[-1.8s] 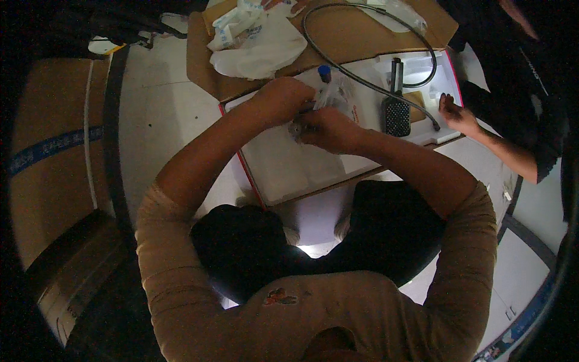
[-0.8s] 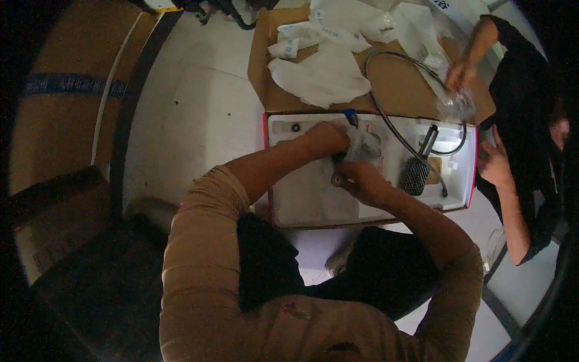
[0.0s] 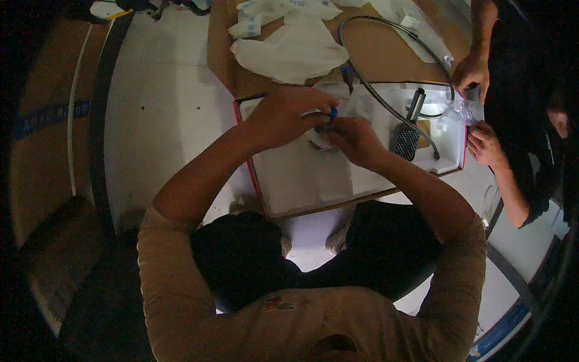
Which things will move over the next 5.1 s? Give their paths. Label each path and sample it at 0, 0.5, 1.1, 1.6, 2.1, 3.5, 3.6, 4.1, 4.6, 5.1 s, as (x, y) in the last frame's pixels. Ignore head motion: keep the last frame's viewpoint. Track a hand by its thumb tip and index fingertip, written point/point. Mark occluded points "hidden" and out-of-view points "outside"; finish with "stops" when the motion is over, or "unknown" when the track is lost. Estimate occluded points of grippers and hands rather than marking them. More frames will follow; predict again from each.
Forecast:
clear plastic parts bag: (337, 98) (337, 99) (348, 129) (344, 125) (346, 127) (337, 125) (339, 126) (390, 92) (365, 101) (312, 92)
dark hose with blue end caps: (333, 105) (338, 106) (338, 126) (338, 121) (340, 120) (324, 122) (327, 122) (373, 93) (358, 119) (310, 108)
small metal fitting: (322, 130) hidden hidden hidden hidden hidden hidden hidden hidden (376, 99)
left hand: (322, 120)/(324, 110) (319, 126)/(322, 119) (330, 175)/(332, 169) (341, 178)/(354, 173) (354, 186)/(361, 177) (304, 154)/(302, 139) (301, 151)/(298, 138) (311, 108)/(302, 99) (275, 71)/(258, 79) (254, 58)/(247, 57)
right hand: (326, 137)/(323, 129) (324, 135)/(326, 130) (337, 176)/(333, 163) (349, 178)/(338, 162) (357, 188)/(348, 169) (346, 93)/(351, 87) (354, 95)/(358, 90) (452, 77)/(446, 71) (428, 82)/(421, 76) (360, 104)/(361, 94)

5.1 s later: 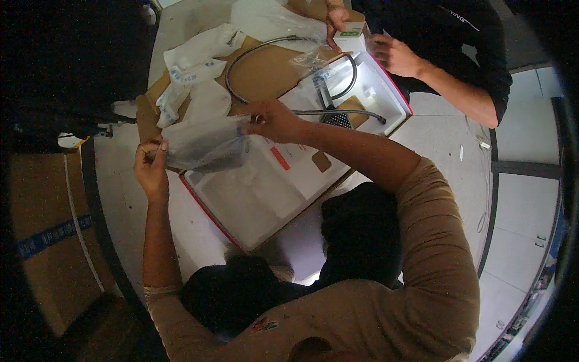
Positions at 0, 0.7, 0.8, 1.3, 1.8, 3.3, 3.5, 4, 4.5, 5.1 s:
clear plastic parts bag: (208, 145) (205, 145) (206, 144) (198, 146) (211, 149) (225, 137) (216, 137) (220, 139) (224, 146) (226, 145)
dark hose with blue end caps: (214, 156) (208, 153) (209, 152) (202, 151) hidden (225, 138) (218, 138) (222, 142) (227, 150) (228, 149)
small metal fitting: (257, 119) (251, 113) (252, 113) hidden hidden hidden hidden hidden (239, 114) (237, 113)
left hand: (164, 145)/(160, 147) (151, 150)/(156, 149) (150, 149)/(155, 147) (144, 150)/(141, 143) (187, 133)/(190, 124) (196, 125)/(197, 116) (190, 121)/(188, 114) (200, 124)/(199, 117) (220, 130)/(218, 120) (218, 130)/(214, 122)
right hand: (244, 131)/(245, 123) (238, 119)/(238, 115) (237, 121)/(236, 115) (220, 121)/(216, 117) (207, 127)/(207, 120) (227, 106)/(222, 99) (256, 64)/(261, 57) (250, 82)/(245, 68) (234, 124)/(230, 116) (233, 121)/(230, 114)

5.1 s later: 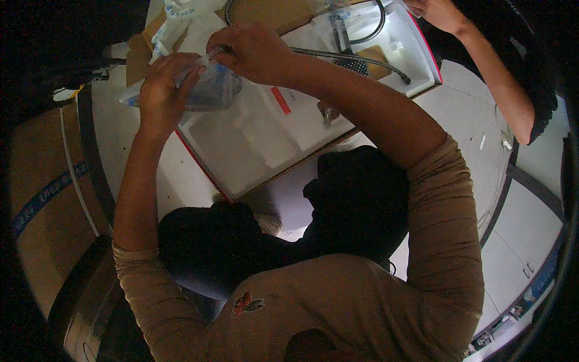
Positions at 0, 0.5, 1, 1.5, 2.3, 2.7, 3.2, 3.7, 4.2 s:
clear plastic parts bag: (206, 86) (206, 86) (206, 87) (204, 87) (196, 83) (198, 84) (193, 83) (192, 84) (189, 88)
dark hose with blue end caps: (208, 91) (208, 91) (207, 92) (203, 93) (197, 90) (199, 90) (195, 89) (193, 90) (190, 94)
left hand: (197, 70)/(193, 61) (195, 69)/(193, 62) (196, 71)/(193, 68) (185, 75)/(182, 70) (153, 87)/(152, 79) (147, 89)/(146, 80) (133, 93)/(133, 88) (132, 92)/(131, 85) (129, 94)/(128, 87)

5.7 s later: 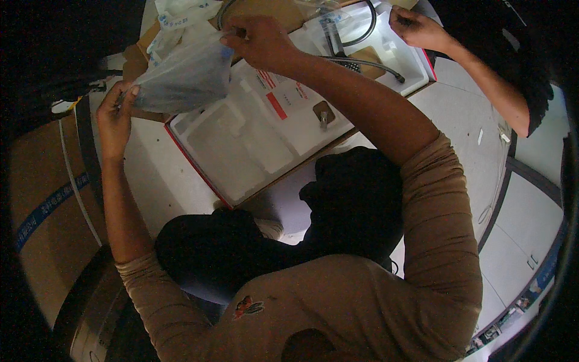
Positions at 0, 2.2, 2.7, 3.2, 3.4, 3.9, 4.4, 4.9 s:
clear plastic parts bag: (185, 80) (201, 100) (203, 105) (200, 92) (190, 98) (192, 98) (174, 81) (114, 40)
dark hose with blue end caps: (187, 91) hidden hidden (200, 94) (190, 102) (194, 100) (178, 91) (117, 41)
left hand: (136, 89)/(134, 84) (180, 88)/(178, 82) (183, 91)/(185, 83) (174, 84)/(173, 77) (170, 86)/(168, 77) (161, 88)/(161, 86) (151, 65)/(152, 61) (87, 37)/(87, 35)
right hand: (223, 40)/(226, 38) (208, 74)/(210, 69) (205, 82)/(204, 76) (312, 117)/(308, 108) (304, 96)/(299, 85) (241, 176)/(228, 159) (261, 219)/(241, 207) (272, 216)/(260, 207)

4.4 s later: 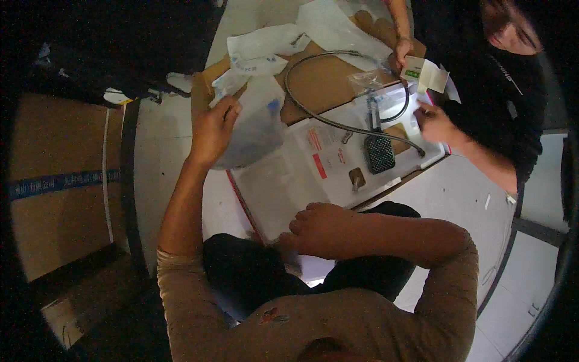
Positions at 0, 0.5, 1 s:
clear plastic parts bag: (252, 129) (217, 77) (228, 83)
dark hose with blue end caps: (253, 138) (219, 79) (229, 87)
left hand: (235, 110)/(234, 106) (195, 62)/(193, 60) (208, 60)/(206, 53)
right hand: (306, 249)/(292, 238) (314, 248)/(305, 240) (312, 252)/(302, 241)

